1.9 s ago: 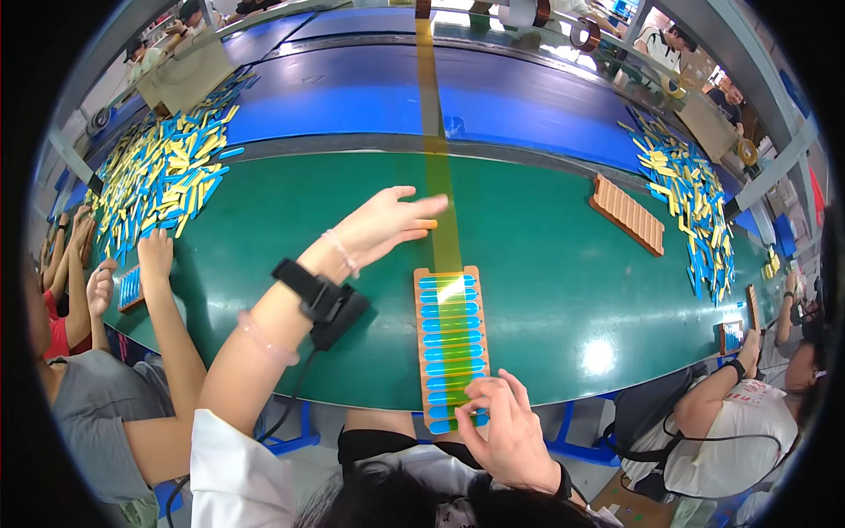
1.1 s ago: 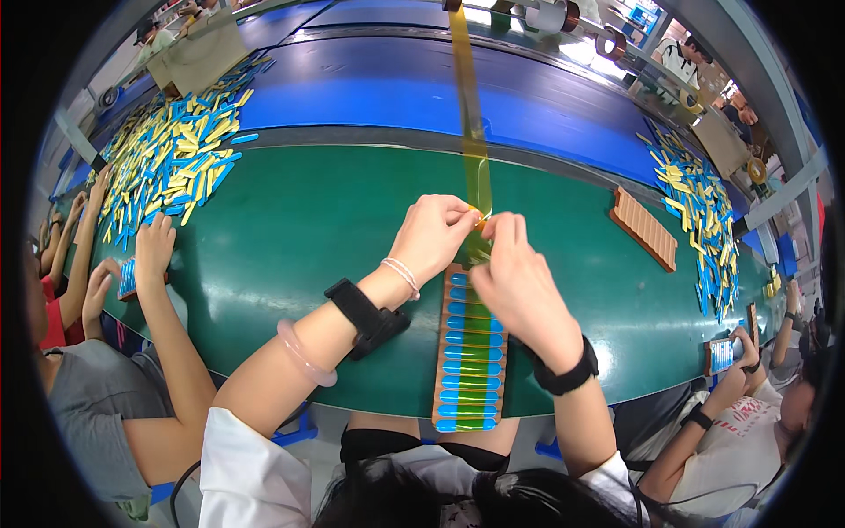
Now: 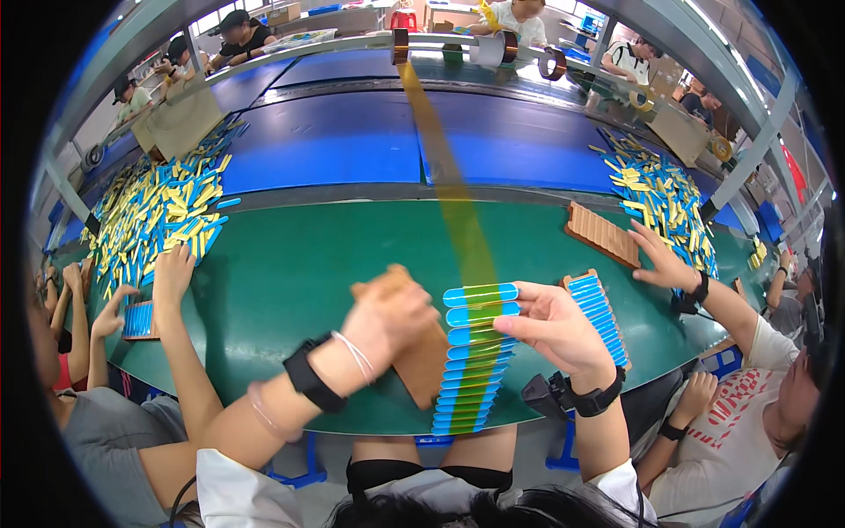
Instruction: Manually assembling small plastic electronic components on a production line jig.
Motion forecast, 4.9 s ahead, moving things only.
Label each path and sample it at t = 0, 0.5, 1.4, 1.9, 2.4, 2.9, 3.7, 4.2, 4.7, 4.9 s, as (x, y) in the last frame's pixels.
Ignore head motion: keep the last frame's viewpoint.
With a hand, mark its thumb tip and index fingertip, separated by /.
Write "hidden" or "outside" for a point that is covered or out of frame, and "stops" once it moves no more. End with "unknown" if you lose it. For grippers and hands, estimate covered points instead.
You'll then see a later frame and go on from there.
amber tape strip with blue pieces: (475, 354) (459, 361) (401, 376) (363, 371) (453, 416) (467, 461) (457, 447) (460, 444) (454, 414) (450, 400)
orange grooved jig tray: (411, 337) (293, 235) stops
orange grooved jig tray: (597, 321) (597, 321) (548, 359) (417, 336) (414, 335) (416, 340) (448, 372) stops
left hand: (405, 323)/(428, 308) (401, 256)/(412, 260) (375, 318)/(395, 321) (337, 313)/(346, 319) (444, 421)/(438, 419) (418, 411)/(396, 377) (440, 456)/(418, 418) (433, 453)/(449, 430) (431, 453)/(454, 434) (432, 448)/(456, 432)
right hand: (501, 319)/(478, 295) (478, 344)/(464, 302) (544, 426)/(604, 379) (425, 402)/(458, 354) (460, 419)/(460, 416) (472, 463)/(472, 461) (479, 442)/(497, 434) (478, 437)/(498, 430) (493, 420)/(505, 405) (473, 420)/(484, 403)

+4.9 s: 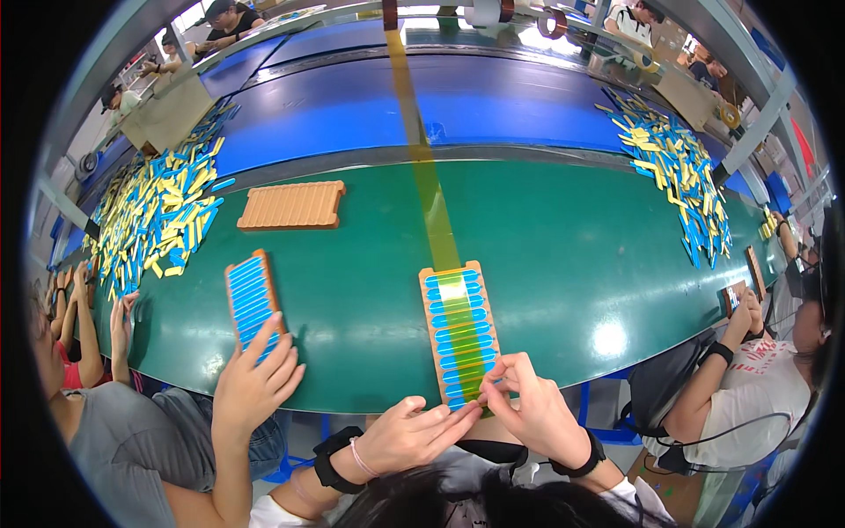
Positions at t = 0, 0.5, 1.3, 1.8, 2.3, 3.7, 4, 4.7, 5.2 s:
amber tape strip with blue pieces: (466, 370) (463, 355) (461, 339) (467, 339) (452, 325) (461, 339) (471, 430) (479, 430) (479, 420)
orange grooved jig tray: (255, 306) (255, 306) (255, 306) (255, 306) (255, 306) (366, 300) (397, 306) (459, 349) (462, 339)
left hand: (448, 423)/(474, 404) (395, 377)/(438, 331) (433, 189)/(433, 195) (434, 202)/(435, 207) (398, 148)/(405, 162) (382, 370)/(351, 332) (408, 378)/(376, 337) (456, 438)/(431, 390) (452, 427)/(431, 381)
right hand: (491, 390)/(502, 371) (487, 396)/(499, 376) (471, 390)/(488, 370) (459, 244)/(471, 217) (499, 306)/(509, 261) (483, 279)/(475, 284) (474, 429)/(472, 424) (495, 424)/(514, 409) (494, 414)/(517, 403)

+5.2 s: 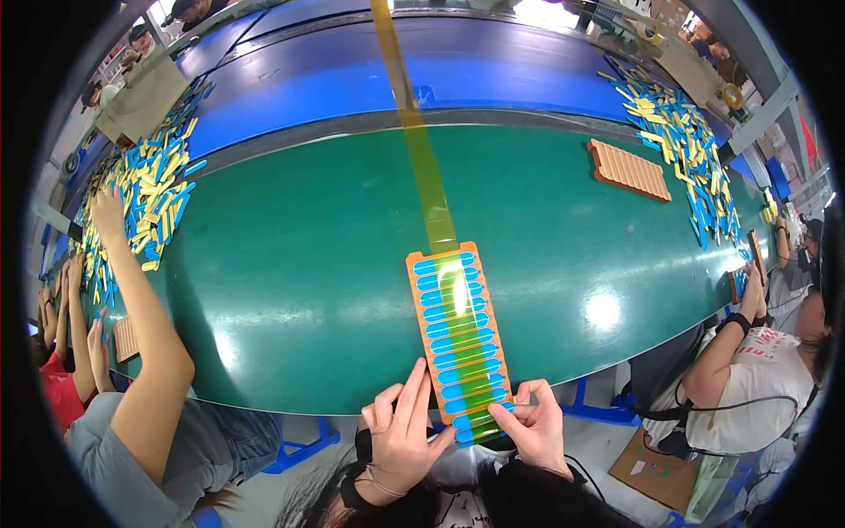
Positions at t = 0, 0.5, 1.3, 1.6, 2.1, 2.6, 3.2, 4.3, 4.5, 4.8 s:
amber tape strip with blue pieces: (478, 416) (473, 407) (462, 346) (458, 335) (460, 335) (482, 321) (486, 325) (444, 401) (456, 440) (428, 427)
orange grooved jig tray: (458, 330) (456, 332) (456, 332) (456, 332) (456, 332) (456, 332) (302, 216) (248, 186) stops
left hand: (449, 424)/(424, 376) (447, 427)/(479, 414) (425, 171)/(366, 151) (422, 140)/(432, 148) (428, 163)/(429, 171) (394, 114)/(407, 79) (290, 220)/(310, 188) (433, 406)/(430, 397) (445, 446)/(441, 438) (427, 433)/(414, 426)
right hand: (495, 410)/(519, 397) (508, 403)/(528, 394) (484, 394)/(502, 369) (477, 389)/(495, 365) (448, 225)/(457, 194) (579, 250)/(527, 240) (525, 242)/(494, 256) (461, 404)/(462, 398) (467, 445)/(464, 439) (550, 386)/(563, 358)

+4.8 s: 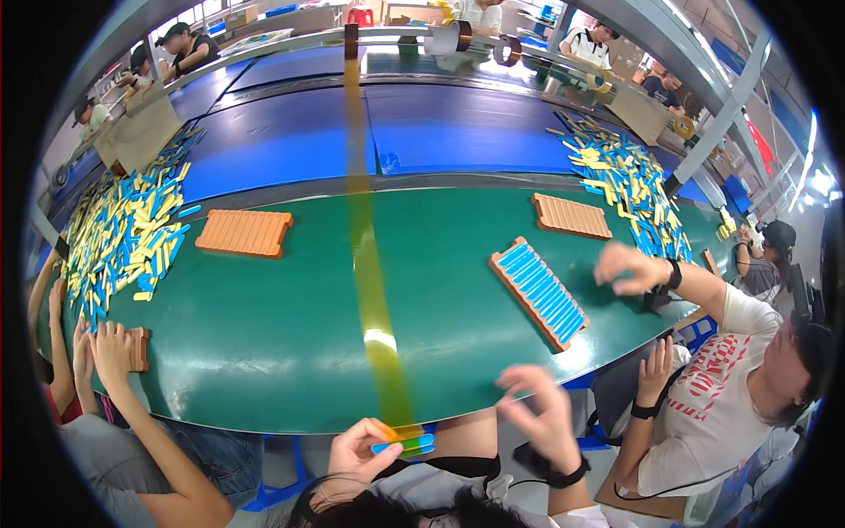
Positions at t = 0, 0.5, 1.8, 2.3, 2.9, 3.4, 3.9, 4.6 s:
amber tape strip with blue pieces: (403, 444) (391, 446) (439, 443) (436, 435) (431, 428) (418, 382) (407, 363) (420, 363)
orange grooved jig tray: (539, 293) (529, 311) (402, 379) (415, 365) (574, 216) stops
left hand: (402, 449)/(390, 443) (387, 450)/(375, 446) (414, 453)/(375, 412) (419, 443)/(384, 397) (409, 442)/(435, 429) (410, 449)/(430, 432) (374, 200)/(380, 208) (381, 242)/(381, 228)
right hand: (507, 403)/(516, 378) (541, 378)/(592, 318) (453, 436)/(464, 420) (451, 428)/(472, 414) (449, 427)/(471, 415) (434, 403)/(452, 378) (418, 409)/(439, 381) (437, 280)/(450, 256)

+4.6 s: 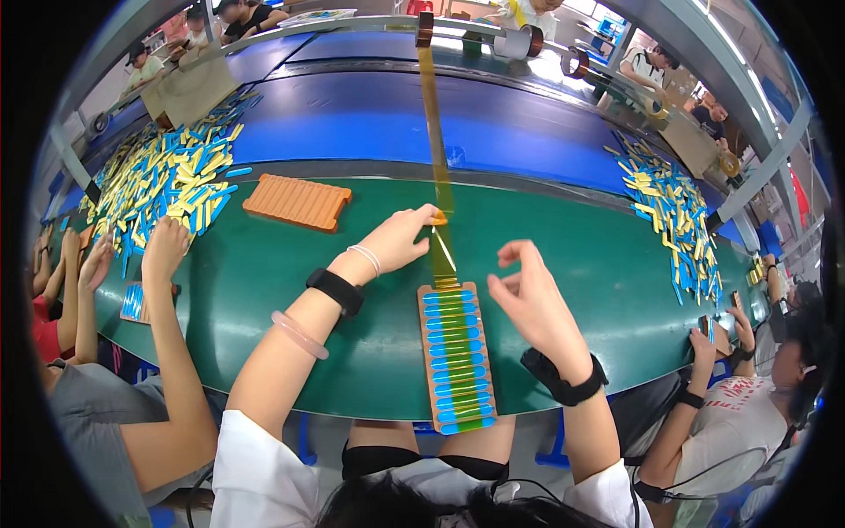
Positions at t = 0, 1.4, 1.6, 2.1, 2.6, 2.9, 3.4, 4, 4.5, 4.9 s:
amber tape strip with blue pieces: (457, 359) (424, 360) (435, 363) (454, 412) (460, 375) (463, 346) (472, 377) (461, 400) (450, 411) (450, 416)
left hand: (437, 233)/(437, 219) (421, 307)/(422, 311) (425, 311)/(434, 310) (445, 413)/(449, 406) (428, 354)/(426, 348) (344, 300)/(344, 291) (311, 336)/(311, 326) (446, 409)/(443, 402) (439, 405)/(436, 401) (445, 421)/(436, 414)
right hand: (493, 280)/(507, 258) (483, 283)/(481, 283) (445, 306)/(444, 318) (465, 410)/(463, 409) (472, 409)/(476, 408) (471, 412)/(476, 410) (474, 407)/(483, 405) (466, 412)/(469, 410) (464, 412)/(468, 409) (459, 420)/(467, 416)

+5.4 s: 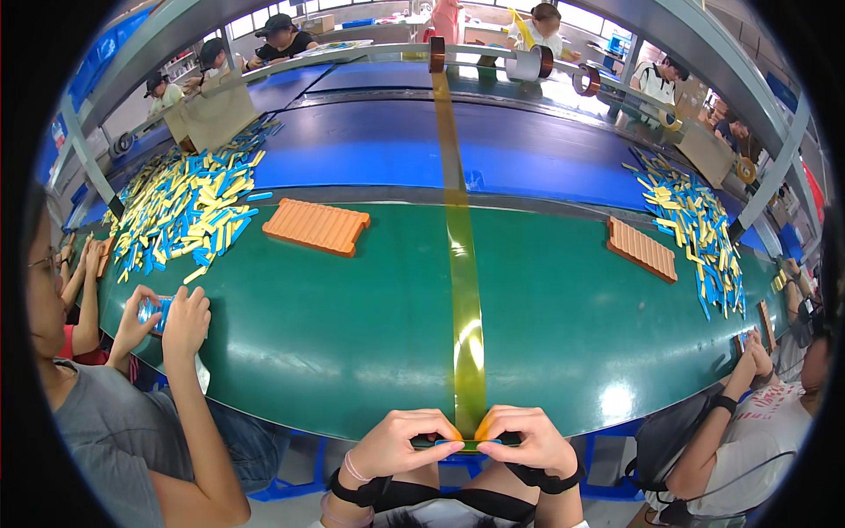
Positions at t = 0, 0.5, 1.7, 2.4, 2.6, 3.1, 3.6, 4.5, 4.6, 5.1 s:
amber tape strip with blue pieces: (469, 444) (472, 445) (472, 440) (474, 445) (474, 443) (475, 444) (468, 441) (467, 442) (466, 443) (492, 441)
right hand: (479, 451)/(488, 446) (483, 449)/(489, 444) (480, 449)/(493, 442) (490, 442)/(489, 441) (494, 435)/(492, 438) (497, 433)/(492, 438) (484, 443)/(483, 437) (486, 442)/(483, 436) (485, 442)/(482, 435) (509, 433)/(502, 433)

